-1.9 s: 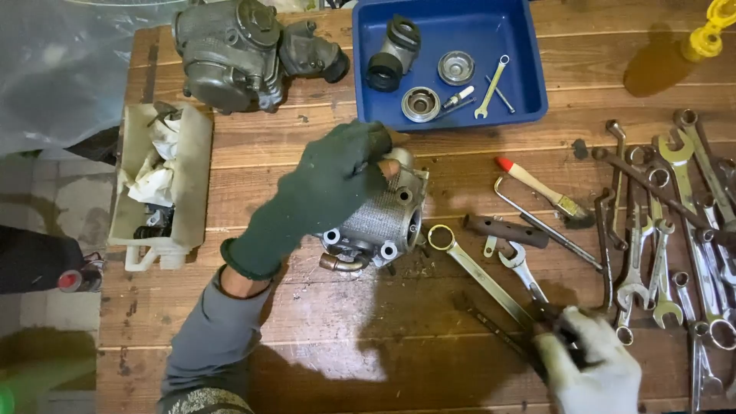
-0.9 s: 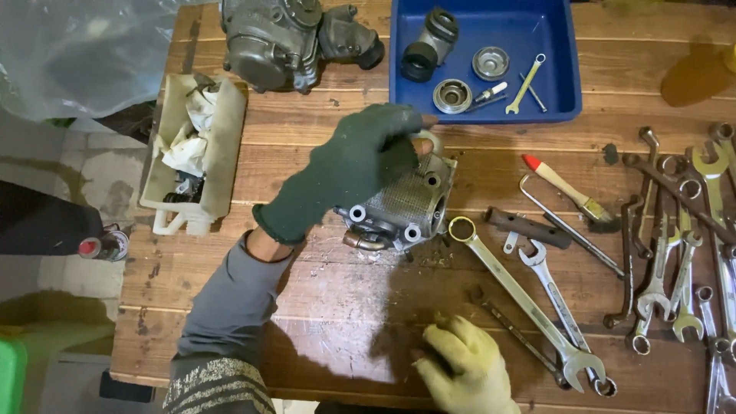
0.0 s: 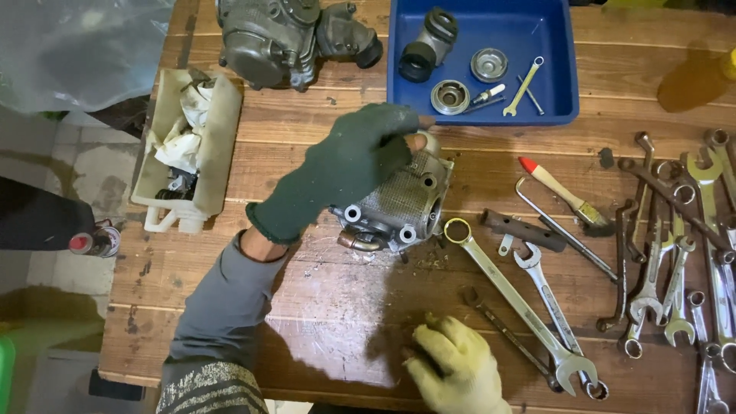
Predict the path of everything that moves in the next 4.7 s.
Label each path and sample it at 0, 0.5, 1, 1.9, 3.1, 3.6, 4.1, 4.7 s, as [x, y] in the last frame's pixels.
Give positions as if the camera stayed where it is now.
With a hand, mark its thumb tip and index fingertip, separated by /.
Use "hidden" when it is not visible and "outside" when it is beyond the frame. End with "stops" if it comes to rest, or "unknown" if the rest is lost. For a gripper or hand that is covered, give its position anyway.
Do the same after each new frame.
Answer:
grey metal cylinder head with bent pipe: [396, 195] [397, 195] [405, 191] [394, 186] [372, 196] [383, 189] [369, 187] [390, 189]
left hand: [412, 140]/[427, 122] [407, 137]/[427, 125] [420, 212]/[402, 150] [336, 202]/[348, 160] [358, 237]/[392, 163] [428, 208]/[394, 152] [374, 208]/[380, 155] [394, 163]/[399, 150]
right hand: [409, 353]/[416, 332] [410, 355]/[414, 334] [403, 359]/[409, 336] [403, 355]/[409, 333] [401, 358]/[409, 328] [401, 356]/[409, 331] [441, 362]/[448, 328] [563, 342]/[576, 315]

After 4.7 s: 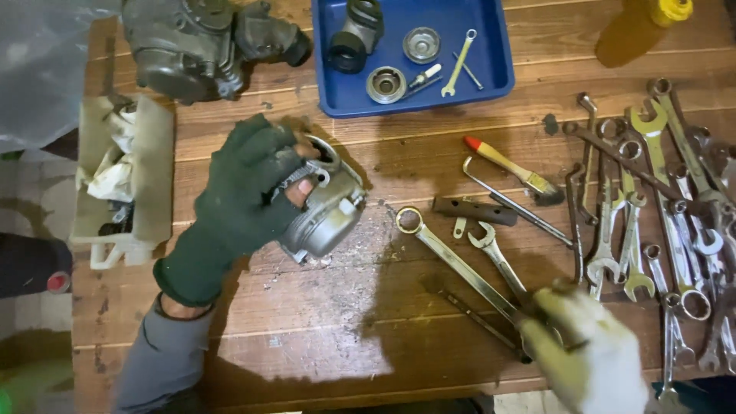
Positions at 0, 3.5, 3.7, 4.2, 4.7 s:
grey metal cylinder head with bent pipe: [313, 201] [334, 196] [338, 210] [320, 201] [318, 211]
small combination wrench: [459, 63] [459, 63] [459, 63] [460, 56] [413, 154]
left hand: [305, 176]/[313, 160] [256, 293]/[292, 206] [332, 184]/[327, 154] [327, 164]/[330, 145] [326, 169]/[328, 157]
right hand: [521, 320]/[533, 290] [541, 199]/[553, 171] [503, 90]/[506, 62] [476, 15]/[467, 9] [445, 130]/[438, 110]

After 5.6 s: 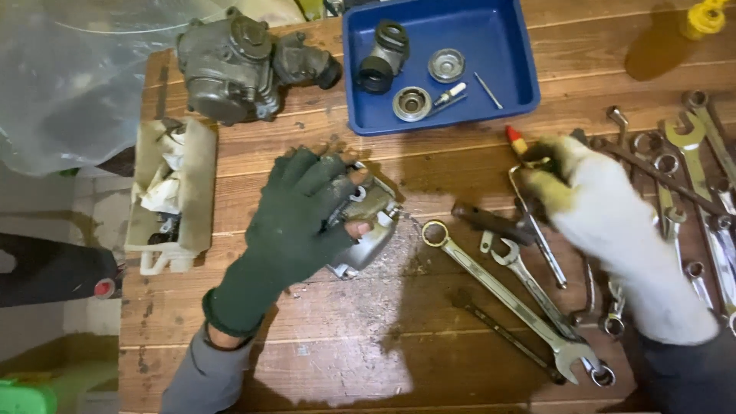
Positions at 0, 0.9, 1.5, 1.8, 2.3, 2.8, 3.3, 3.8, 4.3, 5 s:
long L-shaped hex key: [532, 221] [515, 227] [593, 242] [502, 258] [430, 277] [385, 287] [380, 283] [375, 277] [374, 278] [390, 251]
left hand: [367, 217]/[365, 175] [367, 214]/[365, 177] [363, 214]/[365, 178] [399, 198]/[384, 204] [385, 186]/[380, 178] [373, 180]/[376, 178] [373, 181]/[372, 174] [372, 178]/[374, 173] [373, 179]/[375, 178] [370, 173]/[347, 191]
right hand: [532, 177]/[521, 149] [525, 258]/[534, 230] [555, 260]/[556, 234] [485, 259]/[486, 245] [429, 284]/[410, 258] [378, 291]/[377, 268] [378, 286]/[375, 267] [388, 271]/[373, 267] [382, 271]/[371, 265] [382, 276]/[369, 260]

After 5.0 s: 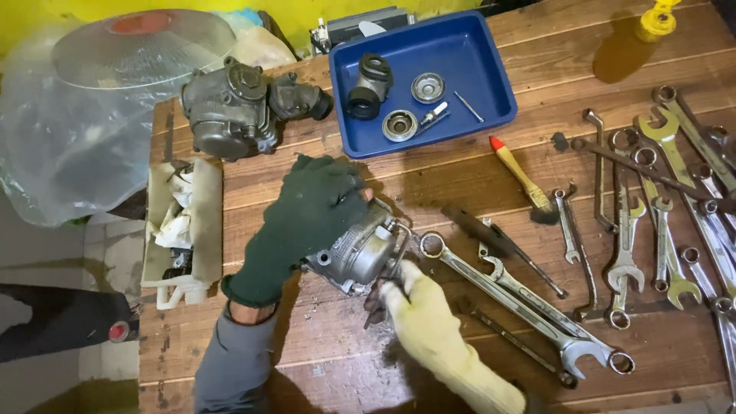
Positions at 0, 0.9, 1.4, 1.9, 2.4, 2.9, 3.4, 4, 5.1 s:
grey metal cylinder head with bent pipe: [354, 241] [356, 241] [341, 232] stops
long L-shaped hex key: [393, 262] [490, 282] [497, 287] [473, 255] [464, 251] stops
left hand: [366, 189]/[347, 208] [360, 208]/[357, 210] [448, 293]/[438, 306] [444, 239]/[448, 249] [434, 232]/[452, 230] [444, 234]/[445, 244] [440, 235]/[451, 229] [436, 236]/[451, 233] [441, 233]/[453, 228]
right hand: [387, 286]/[373, 273] [469, 281]/[470, 275] [490, 286]/[491, 272] [526, 276]/[525, 264] [515, 271]/[509, 262] [510, 274]/[512, 252] [525, 296]/[528, 272] [523, 288]/[518, 278] [555, 307]/[566, 269]

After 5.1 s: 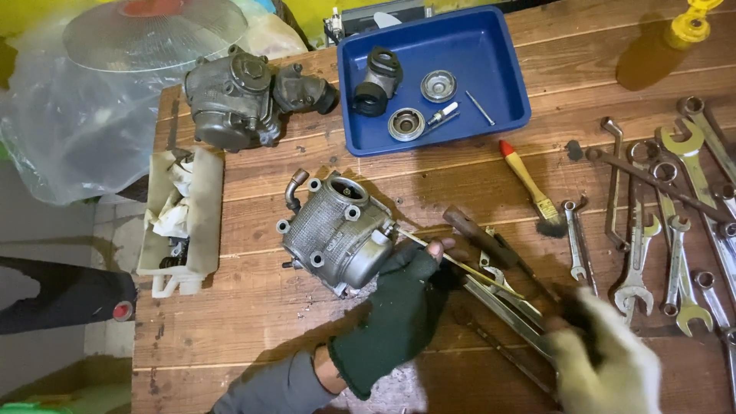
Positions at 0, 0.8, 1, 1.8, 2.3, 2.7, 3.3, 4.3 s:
left hand: [440, 244]/[452, 240] [443, 255]/[452, 246] [447, 253]/[436, 268] [448, 248]/[419, 275] [443, 252]/[439, 256] [447, 253]/[431, 271] [448, 252]/[444, 248] [445, 257]/[449, 246]
right hand: [555, 331]/[570, 291] [518, 320]/[532, 292] [519, 318]/[524, 298] [522, 313]/[528, 286] [526, 308]/[539, 283] [541, 321]/[529, 275] [509, 313]/[543, 262] [518, 307]/[552, 259]

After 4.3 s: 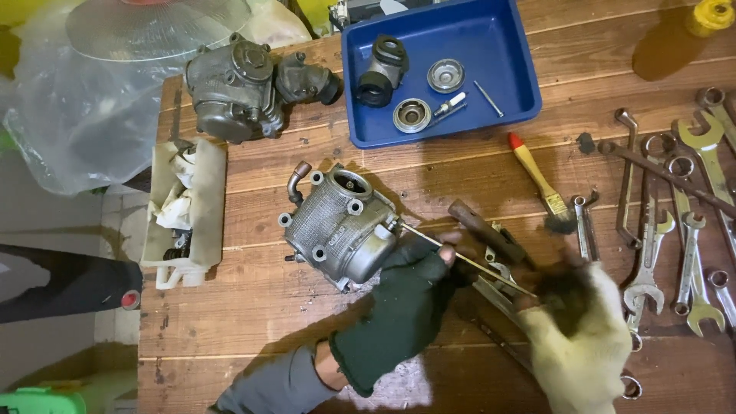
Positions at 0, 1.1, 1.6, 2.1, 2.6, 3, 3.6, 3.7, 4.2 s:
long L-shaped hex key: [467, 260] [463, 266] [468, 269] [457, 323] [443, 325] [444, 323] [442, 325] [439, 322] [415, 337]
left hand: [449, 251]/[453, 240] [445, 253]/[451, 238] [452, 256]/[456, 240] [451, 310]/[459, 289] [438, 316]/[447, 293] [439, 313]/[449, 290] [439, 315]/[446, 305] [436, 313]/[445, 301] [400, 329]/[409, 313]
right hand: [523, 303]/[560, 254] [509, 291]/[517, 268] [515, 305]/[532, 269] [416, 235]/[413, 215] [397, 231]/[394, 218] [409, 244]/[417, 218] [491, 167]/[495, 133] [501, 236]/[506, 207] [474, 394]/[473, 342]

